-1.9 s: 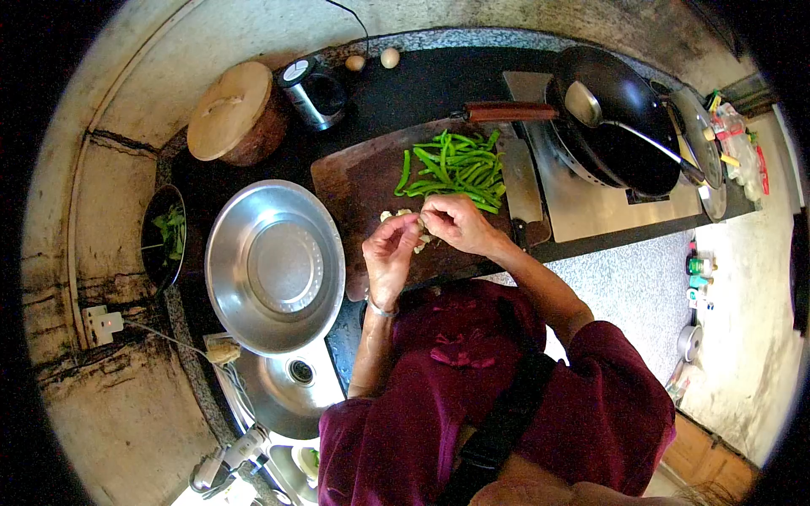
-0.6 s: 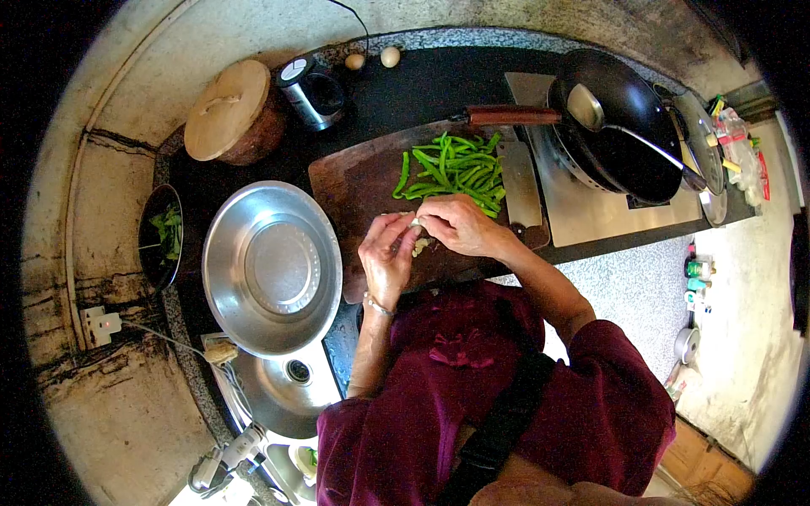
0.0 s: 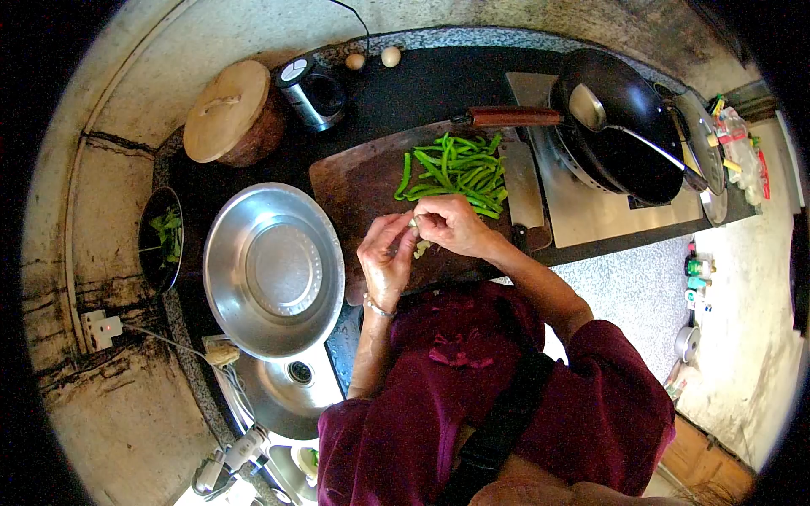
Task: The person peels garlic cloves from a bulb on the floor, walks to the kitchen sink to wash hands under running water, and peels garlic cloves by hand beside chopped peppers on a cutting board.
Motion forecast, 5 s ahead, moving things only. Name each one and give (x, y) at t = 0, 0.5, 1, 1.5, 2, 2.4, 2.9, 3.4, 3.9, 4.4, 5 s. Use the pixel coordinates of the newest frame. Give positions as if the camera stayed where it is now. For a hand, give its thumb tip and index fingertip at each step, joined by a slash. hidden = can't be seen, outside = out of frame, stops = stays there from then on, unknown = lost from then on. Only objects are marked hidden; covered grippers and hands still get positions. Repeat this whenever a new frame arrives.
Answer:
small garlic clove: (414, 224) (409, 223) (412, 227) (412, 227) (415, 236) (417, 240) (417, 245) (416, 246) (418, 249) (417, 251) (414, 257)
left hand: (414, 230)/(410, 215) (411, 231)/(409, 218) (410, 233)/(408, 217) (411, 235)/(409, 222) (415, 245)/(412, 229) (410, 249)/(410, 233) (413, 250)/(415, 242) (407, 251)/(411, 242) (414, 251)/(416, 244) (408, 256)/(409, 247) (415, 259)/(409, 248)
right hand: (420, 222)/(426, 224) (418, 221)/(414, 222) (416, 225)/(420, 224) (418, 227)/(422, 230) (422, 235)/(424, 234) (431, 244)/(430, 239) (430, 256)/(427, 249) (432, 254)/(429, 245) (434, 257)/(431, 253) (434, 244)/(429, 245) (425, 260)/(429, 255)

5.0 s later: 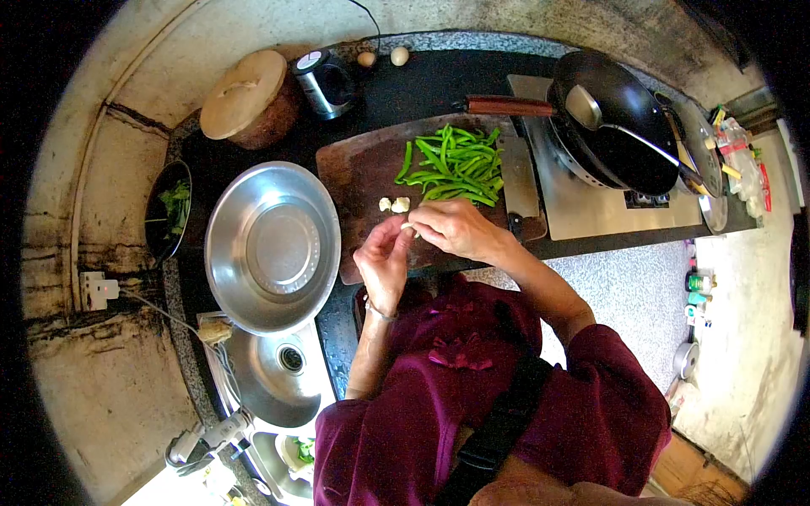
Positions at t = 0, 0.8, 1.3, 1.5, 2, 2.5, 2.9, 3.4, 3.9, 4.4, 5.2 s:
right hand: (418, 228)/(422, 223) (420, 221)/(418, 222) (416, 221)/(415, 222) (413, 223)/(412, 221) (412, 216)/(413, 220) (417, 207)/(416, 213) (417, 209)/(417, 215) (417, 216)/(421, 219) (418, 214)/(420, 209) (422, 208)/(421, 210) (415, 220)/(417, 217)

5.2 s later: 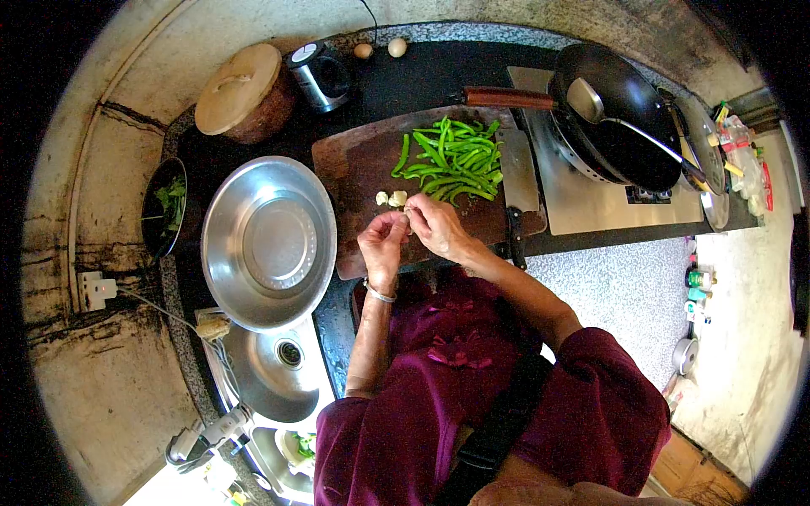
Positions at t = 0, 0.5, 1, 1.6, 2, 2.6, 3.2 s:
unpeeled garlic clove: (414, 223) (414, 223) (414, 223) (414, 223) (417, 223) (411, 226) (387, 270)
left hand: (403, 217)/(404, 216) (393, 221)/(394, 219) (381, 224)/(382, 217) (394, 237)/(393, 231) (413, 232)/(409, 221) (408, 222)/(405, 217) (374, 274)/(374, 263)
right hand: (412, 215)/(414, 212) (411, 208)/(409, 211) (425, 198)/(418, 207) (438, 221)/(439, 221) (449, 230)/(441, 231) (458, 239)/(457, 235) (396, 263)/(391, 262)

